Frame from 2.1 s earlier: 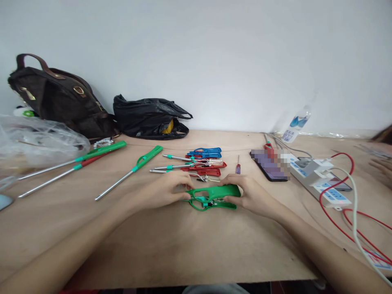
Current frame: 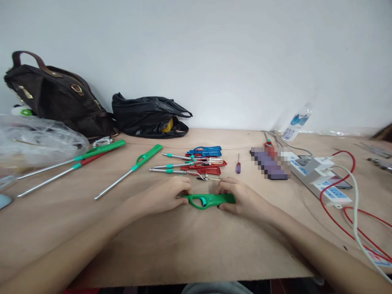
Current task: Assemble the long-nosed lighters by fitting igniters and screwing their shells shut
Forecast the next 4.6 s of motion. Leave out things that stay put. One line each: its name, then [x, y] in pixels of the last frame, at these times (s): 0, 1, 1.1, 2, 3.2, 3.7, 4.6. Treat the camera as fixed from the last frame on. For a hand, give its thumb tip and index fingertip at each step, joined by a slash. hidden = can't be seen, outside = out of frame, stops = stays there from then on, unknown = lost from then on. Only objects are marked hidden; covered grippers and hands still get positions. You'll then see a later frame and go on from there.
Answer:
green long-nosed lighter: [205, 200] [203, 192] [202, 189] [200, 192] [201, 189] [202, 190] [196, 171]
left hand: [187, 199]/[183, 201] [187, 192]/[188, 194] [187, 189]/[188, 192] [198, 191]/[195, 195] [192, 186]/[186, 192] [198, 188]/[194, 194] [179, 169]/[182, 167]
right hand: [222, 206]/[217, 197] [219, 195]/[217, 192] [222, 195]/[219, 190] [206, 193]/[205, 194] [210, 189]/[211, 191] [213, 189]/[211, 194] [215, 179]/[218, 179]

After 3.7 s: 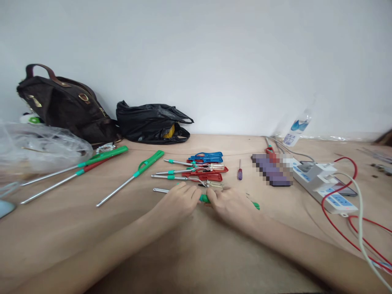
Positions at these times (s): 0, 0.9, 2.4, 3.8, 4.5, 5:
green long-nosed lighter: [205, 198] [198, 178] [195, 205] [191, 206] stops
left hand: [201, 196]/[197, 201] [181, 176]/[184, 173] [204, 209]/[213, 203] [215, 210]/[215, 209] [206, 210]/[216, 208] [207, 211]/[217, 208]
right hand: [215, 197]/[213, 202] [217, 185]/[221, 185] [256, 191]/[251, 195] [247, 190]/[246, 193] [223, 202]/[228, 204] [221, 203]/[227, 206]

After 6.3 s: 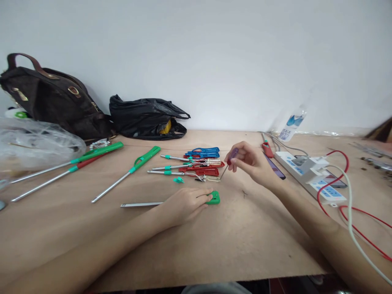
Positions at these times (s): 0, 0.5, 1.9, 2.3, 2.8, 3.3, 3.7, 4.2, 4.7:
small purple-handled screwdriver: [231, 158] [223, 172] [224, 176] stops
right hand: [232, 161]/[232, 155] [224, 172]/[217, 162] [218, 174]/[224, 173] [215, 172]/[221, 174] [219, 174]/[220, 178] [216, 177]/[222, 175] [217, 169]/[224, 172] [221, 171]/[226, 174] [223, 176]/[222, 181]

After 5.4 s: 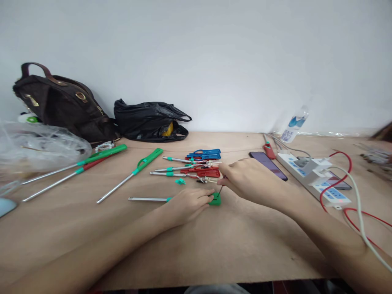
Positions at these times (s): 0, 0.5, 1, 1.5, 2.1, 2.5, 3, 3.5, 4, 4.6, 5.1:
green long-nosed lighter: [190, 199] [188, 210] [189, 208] [188, 207] [149, 159] [155, 163] [153, 163] [141, 162] [194, 210] stops
green long-nosed lighter: [141, 166] [141, 166] [141, 166] [141, 166] hidden hidden hidden [141, 153] [201, 199] stops
small purple-handled screwdriver: [224, 180] [223, 182] [222, 181] [219, 176] [238, 151] [244, 152] [244, 164] [244, 164] [243, 165] stops
left hand: [208, 205]/[213, 202] [211, 206]/[214, 203] [212, 206]/[214, 203] [214, 206]/[214, 205] [162, 152]/[162, 152] [168, 160]/[172, 154] [163, 162]/[167, 153] [151, 159]/[161, 144] [213, 236]/[230, 207] [213, 227]/[225, 200] [213, 222]/[220, 209]
right hand: [219, 179]/[226, 177] [225, 179]/[223, 179] [217, 175]/[223, 176] [217, 178]/[219, 179] [237, 145]/[239, 151] [244, 147]/[246, 151] [248, 165]/[247, 166] [247, 165]/[246, 165] [245, 165]/[245, 164] [242, 166]/[242, 166] [228, 176]/[226, 179]

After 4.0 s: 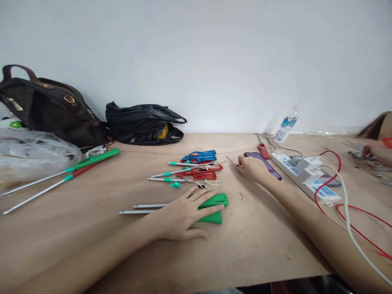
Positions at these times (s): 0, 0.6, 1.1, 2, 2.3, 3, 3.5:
green long-nosed lighter: [190, 215] [189, 214] [191, 215] [195, 228] stops
green long-nosed lighter: [196, 203] [195, 203] [195, 203] [197, 214] stops
red lighter shell half: [202, 176] [202, 176] [202, 176] [201, 176] [201, 176] [202, 176] [200, 194]
left hand: [209, 240]/[226, 210] [210, 231]/[221, 202] [209, 226]/[216, 212] [216, 240]/[222, 223] [214, 240]/[223, 223] [215, 241]/[223, 223] [220, 246]/[225, 222]
right hand: [241, 166]/[241, 165] [237, 167]/[238, 167] [224, 178]/[222, 181] [213, 178]/[212, 181] [213, 177]/[212, 181] [219, 170]/[221, 176] [220, 188]/[220, 192]

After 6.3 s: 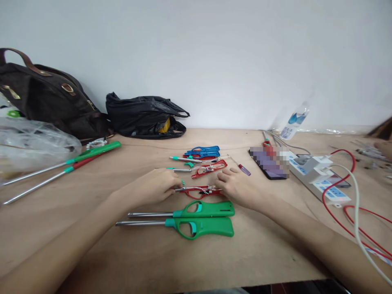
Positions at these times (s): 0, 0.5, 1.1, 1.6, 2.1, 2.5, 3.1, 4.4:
small teal trigger piece: [183, 183] [183, 183] [183, 183] [183, 183] [183, 183] [183, 183] [180, 182] [193, 190]
right hand: [219, 185]/[219, 188] [217, 185]/[215, 188] [218, 186]/[219, 192] [218, 186]/[218, 192] [217, 185]/[217, 189] [216, 186]/[215, 187] [211, 191]/[212, 194] [211, 188]/[211, 191]

